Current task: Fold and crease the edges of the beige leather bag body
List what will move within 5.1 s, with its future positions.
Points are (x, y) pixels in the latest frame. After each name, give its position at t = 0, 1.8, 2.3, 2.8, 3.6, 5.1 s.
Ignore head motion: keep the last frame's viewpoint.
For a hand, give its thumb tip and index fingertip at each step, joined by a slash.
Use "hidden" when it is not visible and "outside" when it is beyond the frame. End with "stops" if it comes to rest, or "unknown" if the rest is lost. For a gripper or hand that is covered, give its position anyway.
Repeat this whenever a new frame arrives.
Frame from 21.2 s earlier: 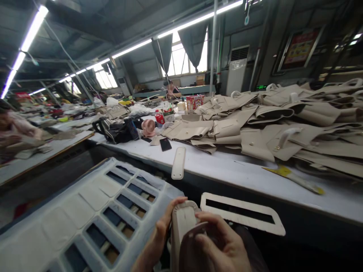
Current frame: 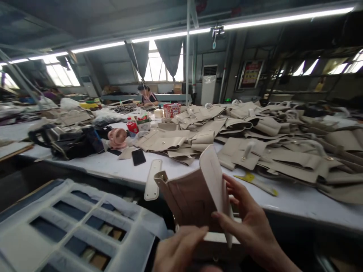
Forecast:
beige leather bag body: (207, 251) (211, 240) (199, 235) (204, 239) hidden (208, 226)
oval base panel with leather divider: (199, 195) (219, 208) (207, 228) (213, 224) (218, 225) (218, 221)
left hand: (210, 260)/(204, 230) (174, 220)/(183, 217) unknown
right hand: (215, 211)/(223, 178) (228, 213)/(216, 199) (224, 241)/(205, 227) (211, 231)/(205, 225) (188, 234)/(187, 230) (189, 225)/(186, 221)

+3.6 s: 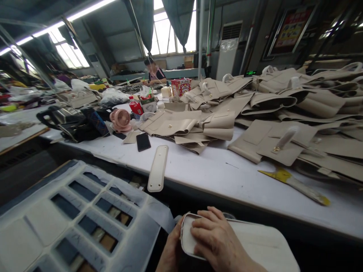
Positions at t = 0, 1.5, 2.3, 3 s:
beige leather bag body: hidden (223, 241) (235, 257) hidden
oval base panel with leather divider: (238, 246) (237, 238) (234, 243) hidden
right hand: (195, 248)/(195, 243) (197, 235)/(193, 232) (286, 213)/(277, 210) unknown

